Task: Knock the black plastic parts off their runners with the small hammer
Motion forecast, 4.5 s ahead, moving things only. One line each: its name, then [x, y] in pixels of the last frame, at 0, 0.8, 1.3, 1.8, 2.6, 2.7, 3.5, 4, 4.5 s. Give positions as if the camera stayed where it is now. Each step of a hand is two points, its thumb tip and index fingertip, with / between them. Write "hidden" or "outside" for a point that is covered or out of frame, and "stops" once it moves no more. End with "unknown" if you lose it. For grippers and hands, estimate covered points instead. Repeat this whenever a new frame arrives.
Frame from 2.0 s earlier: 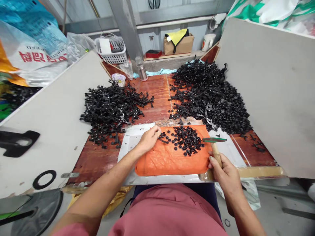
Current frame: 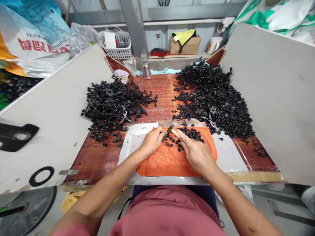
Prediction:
small hammer with green head and wooden handle: [176, 134] [175, 135] [192, 141] [205, 151] [188, 141] [184, 138] [186, 134] [225, 152] [221, 147]
black plastic runner with parts: [165, 138] [166, 138] [159, 135] [164, 136] [165, 136] [165, 137] [164, 136] [161, 141] [130, 81]
left hand: [163, 133]/[164, 136] [163, 134]/[164, 137] [164, 138]/[167, 130] [164, 138]/[167, 134] [164, 138]/[166, 133] [164, 139]/[167, 133] [163, 133]/[166, 130] [166, 137]/[166, 136] [133, 87]/[132, 81]
right hand: [184, 143]/[177, 129] [183, 143]/[176, 130] [195, 149]/[191, 135] [206, 160]/[203, 145] [195, 152]/[190, 135] [190, 150]/[184, 133] [190, 144]/[187, 129] [227, 160]/[227, 149] [228, 159]/[227, 146]

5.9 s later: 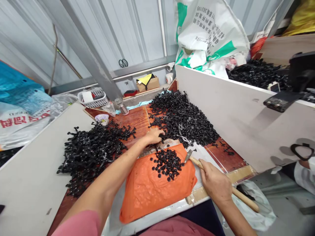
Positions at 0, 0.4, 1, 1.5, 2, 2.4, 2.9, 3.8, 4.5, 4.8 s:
small hammer with green head and wooden handle: [197, 163] [197, 165] [197, 165] [198, 165] [198, 166] [170, 185] [168, 190] [197, 167] [198, 168] [189, 167]
black plastic runner with parts: hidden [160, 132] [143, 170] [143, 186] [143, 178] [153, 191] [154, 189] [147, 176] stops
left hand: [160, 139]/[164, 134] [160, 131]/[162, 131] [146, 163]/[144, 168] [146, 179]/[146, 183] [146, 176]/[147, 181] [159, 191]/[157, 186] [153, 185]/[155, 190] [149, 168]/[145, 178] stops
right hand: [203, 168]/[200, 161] [204, 169]/[200, 163] [203, 168]/[201, 164] [202, 169]/[201, 163] [203, 168]/[202, 163] [168, 188]/[165, 185] [159, 195]/[163, 200] [197, 175]/[201, 183] [198, 177]/[197, 176] [191, 179]/[186, 167]

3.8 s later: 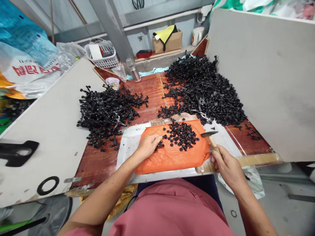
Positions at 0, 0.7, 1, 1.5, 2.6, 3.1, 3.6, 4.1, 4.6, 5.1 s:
small hammer with green head and wooden handle: [214, 144] [214, 145] [208, 143] [172, 139] [205, 148] [205, 150] [185, 145] [180, 146] [171, 146] [178, 144]
black plastic runner with parts: [160, 144] [160, 144] [161, 144] [161, 144] [164, 145] [166, 145] [166, 146] [166, 146] [167, 155] [166, 155]
left hand: [162, 136]/[157, 145] [162, 138]/[156, 146] [162, 138]/[156, 147] [162, 138]/[159, 147] [166, 142]/[163, 142] [167, 142]/[164, 142] [168, 143]/[165, 144] [167, 144]/[165, 144] [168, 147]/[168, 148] [165, 151]/[173, 146]
right hand: [213, 151]/[214, 159] [213, 153]/[211, 152] [208, 154]/[203, 142] [182, 146]/[175, 132] [209, 159]/[206, 145] [208, 160]/[205, 146] [194, 157]/[186, 141] [190, 156]/[183, 142] [174, 154]/[174, 156] [176, 154]/[174, 150]

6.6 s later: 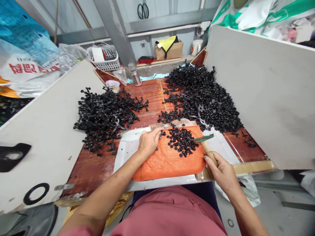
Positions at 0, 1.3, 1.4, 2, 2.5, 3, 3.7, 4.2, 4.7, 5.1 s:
small hammer with green head and wooden handle: [208, 150] [173, 130] [172, 134] [171, 130] [170, 135] [195, 134] [207, 144] [204, 143] [176, 136] [176, 135]
left hand: [159, 133]/[162, 129] [158, 133]/[161, 129] [158, 133]/[161, 129] [158, 132]/[161, 129] [163, 138]/[165, 133] [160, 134]/[162, 136] [164, 135]/[166, 137] stops
right hand: [206, 157]/[204, 158] [180, 140]/[175, 128] [179, 141]/[174, 130] [178, 138]/[174, 127] [167, 145]/[168, 145] [192, 142]/[191, 141] [207, 151]/[204, 152] [205, 150]/[202, 146] [184, 145]/[178, 132] [182, 143]/[177, 131]

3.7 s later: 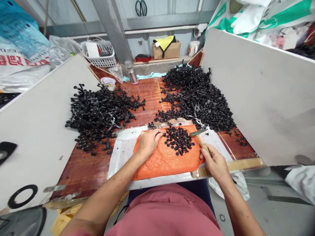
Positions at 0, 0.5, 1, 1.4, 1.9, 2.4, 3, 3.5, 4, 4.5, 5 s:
small hammer with green head and wooden handle: [202, 143] [199, 142] [173, 135] [172, 134] [209, 140] [207, 142] [206, 141] [206, 143] stops
black plastic runner with parts: [162, 134] [162, 135] [162, 134] [162, 134] [106, 90] hidden hidden hidden hidden hidden hidden
black plastic runner with parts: hidden hidden hidden hidden hidden hidden [163, 114] [154, 144] [161, 158] [161, 157] [160, 148]
left hand: [161, 134]/[162, 135] [161, 134]/[163, 136] [162, 134]/[163, 135] [161, 135]/[162, 135] [109, 95]/[104, 89] [169, 114]/[165, 114] [163, 118]/[163, 113] [147, 144]/[152, 138] [156, 162]/[162, 157] [163, 153]/[160, 155] [160, 142]/[160, 151]
right hand: [202, 149]/[200, 150] [201, 148]/[198, 144] [180, 143]/[175, 130] [178, 141]/[174, 130] [213, 149]/[213, 138] [212, 153]/[211, 141] [211, 150]/[212, 141] stops

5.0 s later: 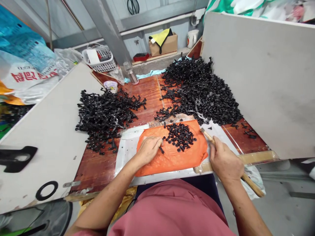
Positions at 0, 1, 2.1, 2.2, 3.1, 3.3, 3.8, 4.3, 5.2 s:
small hammer with green head and wooden handle: [210, 139] [210, 139] [179, 137] [178, 135] [209, 141] [206, 143] [206, 143] [184, 141] [178, 142]
black plastic runner with parts: [161, 146] [163, 146] [164, 146] [164, 145] [163, 140] [163, 138] [166, 141] [167, 141] [160, 150]
right hand: [212, 146]/[216, 137] [212, 146]/[215, 137] [188, 148]/[180, 133] [187, 147]/[179, 131] [211, 150]/[210, 139] [210, 151]/[208, 140] [209, 151]/[207, 140] [191, 152]/[185, 137] [186, 150]/[179, 137]

